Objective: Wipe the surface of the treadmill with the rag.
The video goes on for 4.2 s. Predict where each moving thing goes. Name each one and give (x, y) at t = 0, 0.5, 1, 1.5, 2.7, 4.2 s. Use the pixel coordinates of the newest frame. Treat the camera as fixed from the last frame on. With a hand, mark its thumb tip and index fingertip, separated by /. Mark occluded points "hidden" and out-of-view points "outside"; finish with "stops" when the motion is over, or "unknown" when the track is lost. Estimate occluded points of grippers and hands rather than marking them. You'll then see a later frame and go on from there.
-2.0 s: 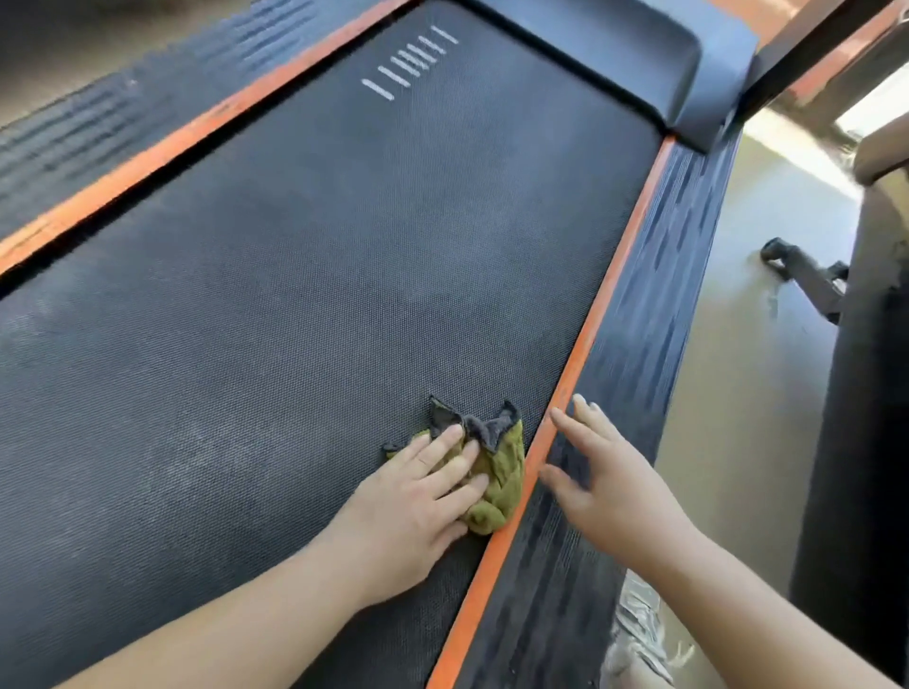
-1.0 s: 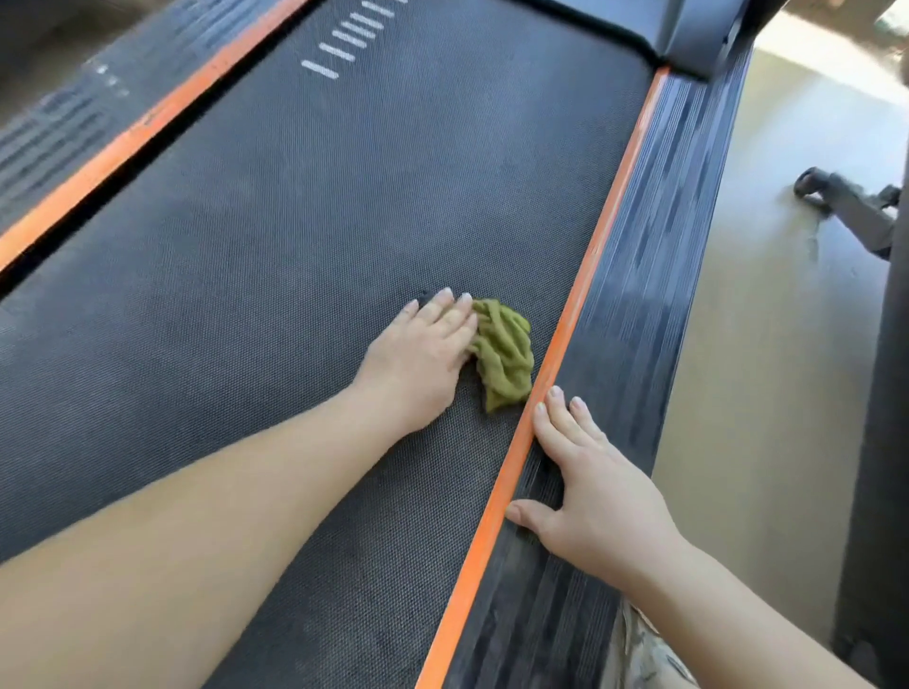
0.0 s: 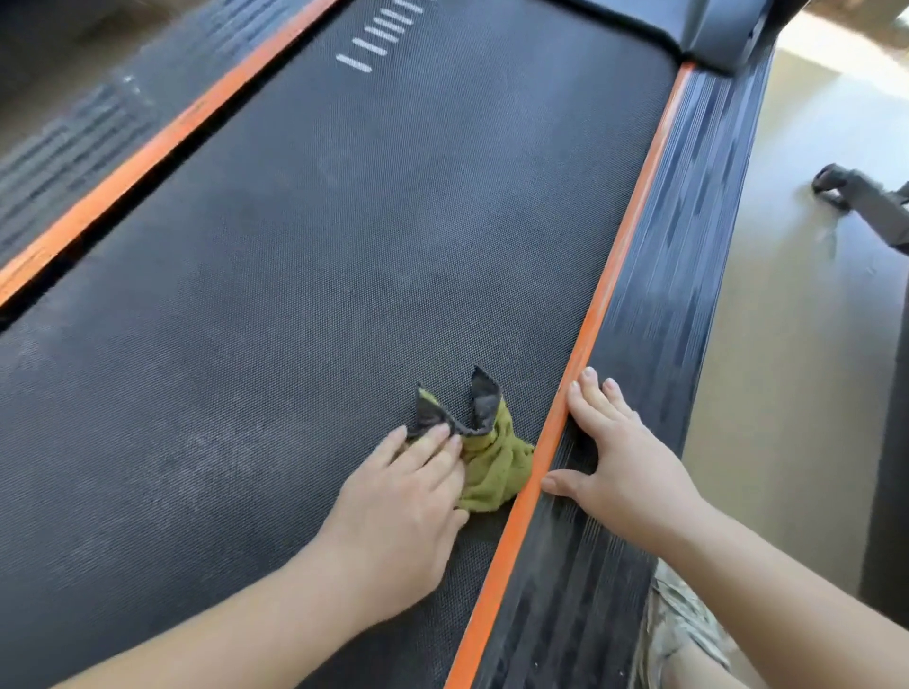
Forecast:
green and gray rag: (476, 449) (473, 412) (476, 311) (509, 357) (503, 419) (424, 411)
left hand: (454, 513)/(447, 474) (485, 448)/(511, 410) (469, 326)/(467, 276) (510, 385)/(498, 345) (460, 430)/(481, 400) (462, 489)/(483, 444)
right hand: (538, 475)/(569, 367) (539, 472)/(572, 369) (540, 472)/(580, 370) (540, 469)/(577, 369) (540, 473)/(566, 370) (511, 418)/(521, 345)

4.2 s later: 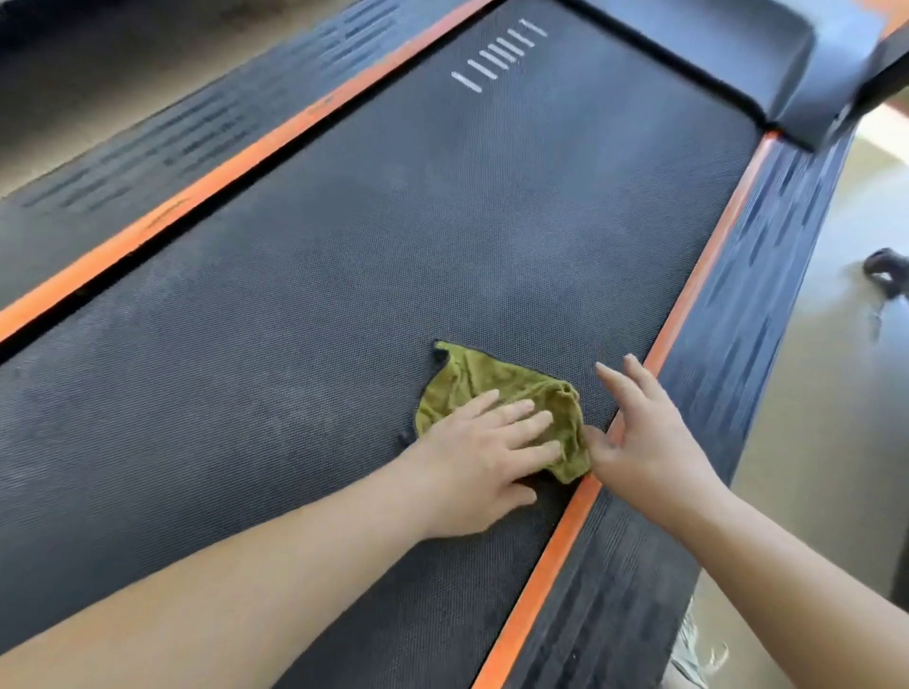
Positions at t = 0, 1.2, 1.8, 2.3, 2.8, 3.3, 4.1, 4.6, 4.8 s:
green and gray rag: (500, 406) (536, 435) (414, 381) (328, 409) (376, 438) (335, 404) (365, 409) (343, 363) (301, 368)
left hand: (527, 483)/(550, 446) (538, 498)/(553, 461) (387, 419)/(388, 377) (330, 466)/(345, 420) (334, 482)/(356, 440) (341, 474)/(338, 410) (377, 469)/(376, 413) (145, 502)/(134, 443) (66, 508)/(14, 459)
right hand: (582, 426)/(599, 363) (592, 477)/(613, 414) (516, 443)/(514, 393) (401, 495)/(411, 361) (404, 503)/(405, 362) (404, 507)/(404, 366) (403, 498)/(416, 367) (302, 429)/(314, 362) (246, 416)/(267, 371)

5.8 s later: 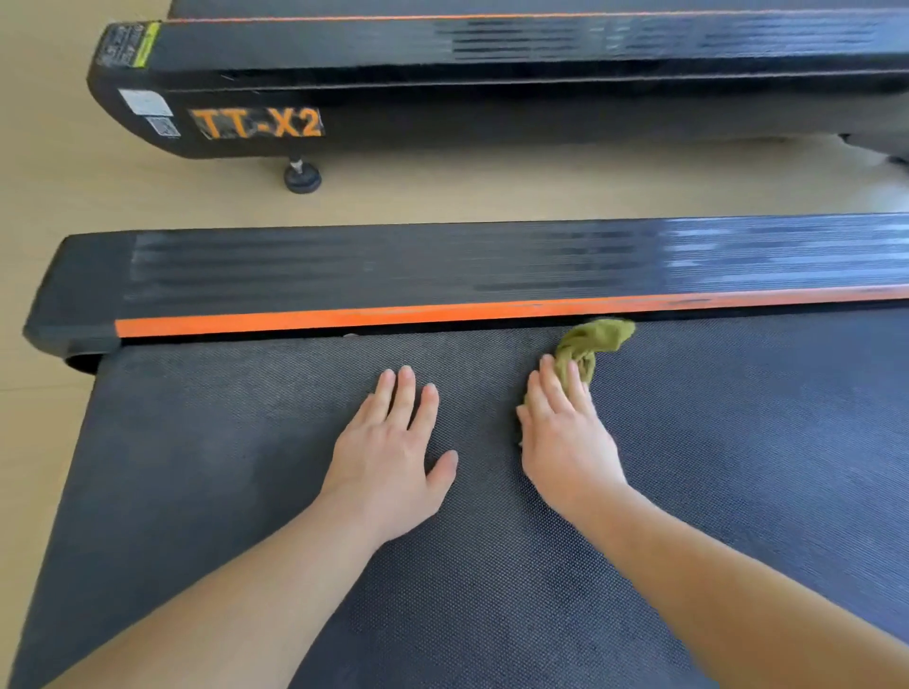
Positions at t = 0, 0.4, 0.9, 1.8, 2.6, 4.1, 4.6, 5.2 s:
green and gray rag: (575, 362) (552, 396) (511, 378) (566, 368) (534, 356) (302, 360) (342, 356) (342, 392)
left hand: (458, 443)/(431, 373) (414, 423)/(413, 370) (414, 422)/(413, 370) (404, 432)/(384, 373) (348, 433)/(332, 376) (339, 400)/(319, 350) (323, 413)/(341, 365) (366, 427)/(376, 399)
right hand: (529, 404)/(540, 375) (566, 371)/(580, 328) (541, 335)/(555, 342) (548, 369)/(567, 340) (557, 370)/(563, 324) (462, 519)/(463, 386) stops

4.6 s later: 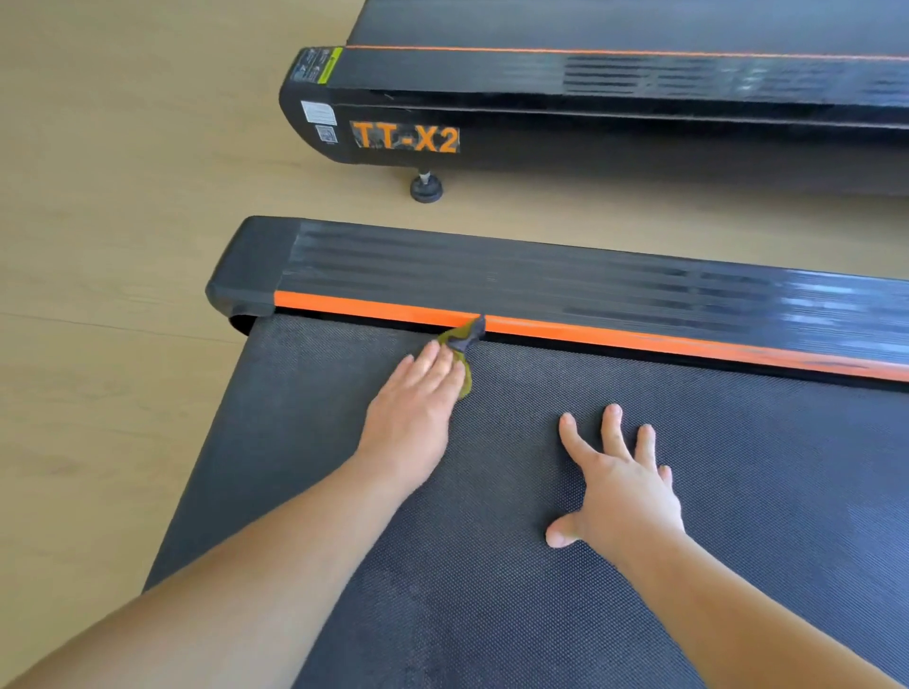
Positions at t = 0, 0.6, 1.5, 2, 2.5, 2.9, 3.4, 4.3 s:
green and gray rag: (454, 355) (451, 389) (402, 367) (457, 388) (509, 419) (464, 419) (475, 424) (494, 414)
left hand: (429, 405)/(451, 363) (470, 425)/(478, 401) (426, 377)/(415, 355) (443, 390)/(427, 376) (485, 366)/(457, 362) (533, 466)/(539, 412) (528, 459)/(524, 393) (533, 436)/(532, 380)

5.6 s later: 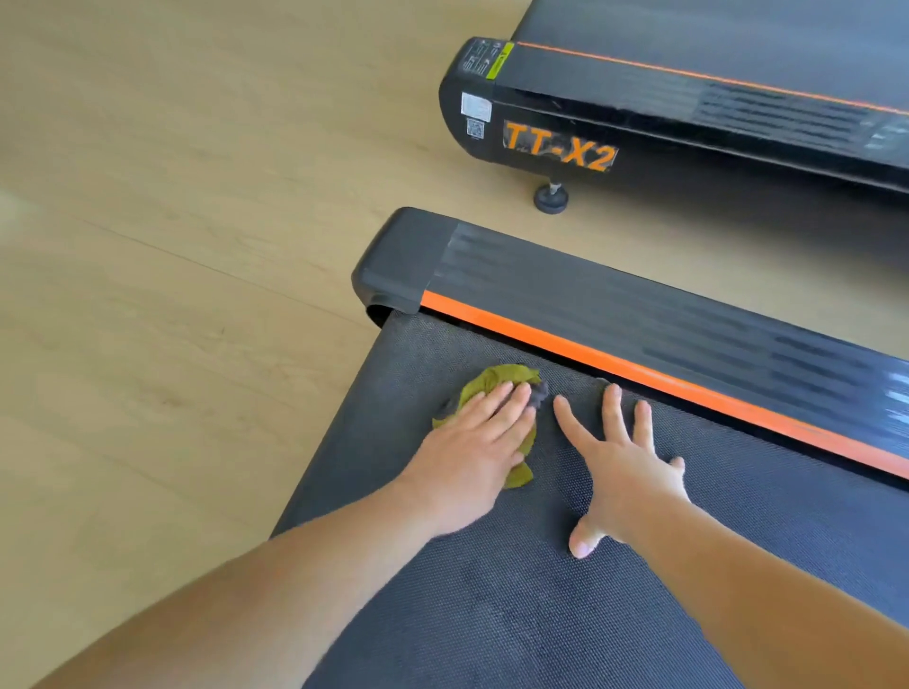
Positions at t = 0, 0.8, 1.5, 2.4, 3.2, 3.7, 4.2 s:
green and gray rag: (497, 416) (431, 373) (470, 369) (511, 411) (506, 380) (563, 397) (618, 433)
left hand: (515, 450)/(527, 404) (477, 410)/(448, 355) (468, 407)/(457, 365) (500, 419)/(527, 376) (516, 408)/(509, 365) (561, 445)/(560, 404) (615, 486)/(637, 435)
right hand: (572, 554)/(558, 391) (569, 554)/(554, 389) (570, 552)/(557, 388) (604, 578)/(639, 432) (609, 575)/(644, 434) stops

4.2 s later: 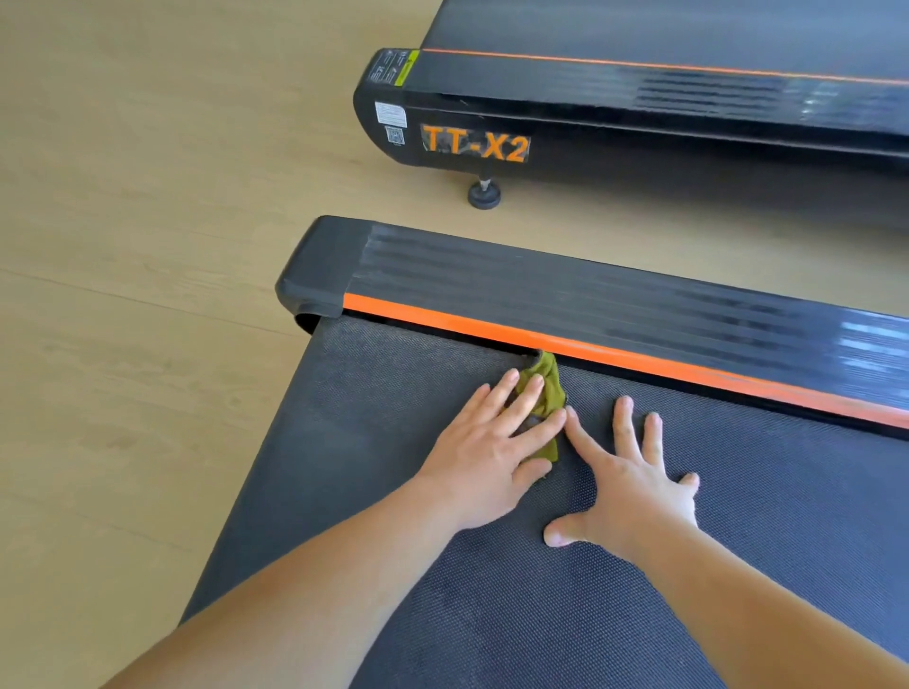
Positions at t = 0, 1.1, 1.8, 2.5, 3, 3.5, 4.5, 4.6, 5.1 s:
green and gray rag: (540, 403) (489, 415) (351, 428) (254, 455) (308, 429) (401, 375) (363, 417) (339, 429) (563, 578)
left hand: (542, 455)/(557, 404) (452, 467)/(484, 427) (361, 494)/(373, 444) (276, 487)/(269, 437) (351, 469)/(337, 424) (409, 428)/(415, 388) (335, 470)/(355, 427) (349, 482)/(353, 444) (525, 653)/(552, 600)
right hand: (538, 538)/(565, 401) (535, 536)/(563, 397) (433, 568)/(428, 420) (433, 567)/(430, 422) (436, 563)/(432, 421) (439, 559)/(435, 422) (438, 561)/(443, 420) (426, 563)/(445, 419) outside/(595, 534)

